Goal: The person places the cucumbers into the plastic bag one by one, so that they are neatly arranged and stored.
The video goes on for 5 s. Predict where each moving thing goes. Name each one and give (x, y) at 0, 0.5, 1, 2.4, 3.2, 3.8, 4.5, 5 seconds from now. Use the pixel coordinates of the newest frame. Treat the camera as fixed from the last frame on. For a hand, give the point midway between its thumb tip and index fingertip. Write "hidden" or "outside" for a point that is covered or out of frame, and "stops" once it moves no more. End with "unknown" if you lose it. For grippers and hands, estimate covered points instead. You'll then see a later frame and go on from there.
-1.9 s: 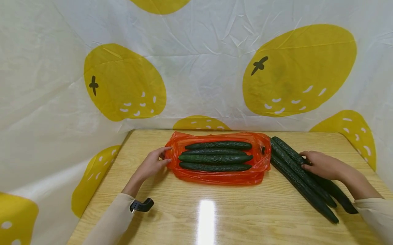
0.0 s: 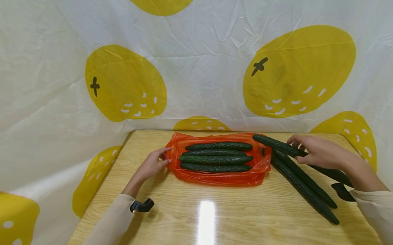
dark green cucumber: (304, 156) (281, 151) (257, 150) (216, 157) (214, 160) stops
right hand: (296, 153) (276, 149) (255, 150) (213, 155) (212, 160) (230, 156) (262, 155) (276, 158)

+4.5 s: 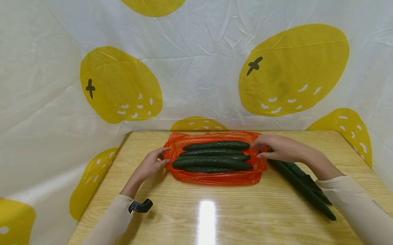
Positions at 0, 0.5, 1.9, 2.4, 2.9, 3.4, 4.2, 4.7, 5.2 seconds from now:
dark green cucumber: (299, 173) (299, 173) (299, 173) (299, 173) (299, 173) (302, 170) (307, 169) (305, 158) (291, 149)
right hand: (259, 155) (272, 157) (297, 160) (293, 161) (293, 161) (295, 163) (304, 165) (301, 156) (289, 146)

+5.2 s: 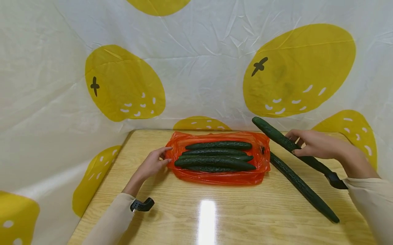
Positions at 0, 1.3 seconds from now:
dark green cucumber: (295, 149) (249, 141)
right hand: (293, 146) (253, 142)

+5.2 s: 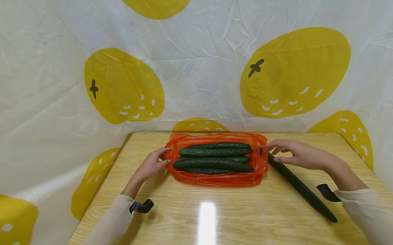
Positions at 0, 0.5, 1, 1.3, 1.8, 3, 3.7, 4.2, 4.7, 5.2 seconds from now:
dark green cucumber: (303, 189) (303, 189) (303, 189) (303, 189) (302, 188) (308, 181) (298, 159) (278, 148) (261, 141) (247, 138)
right hand: (273, 155) (288, 160) (292, 169) (292, 173) (290, 174) (300, 172) (299, 157) (280, 148) (265, 143) (252, 139)

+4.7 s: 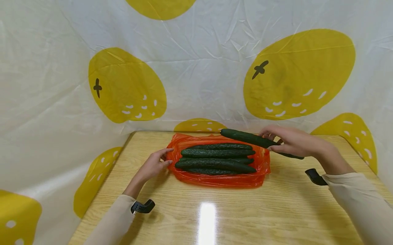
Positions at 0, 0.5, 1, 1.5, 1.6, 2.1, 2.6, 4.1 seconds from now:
dark green cucumber: (263, 142) (249, 139) (234, 137) (223, 138) (221, 138) (218, 140) (218, 145) (218, 148)
right hand: (267, 144) (254, 140) (237, 138) (226, 139) (225, 139) (221, 142) (220, 145) (232, 146)

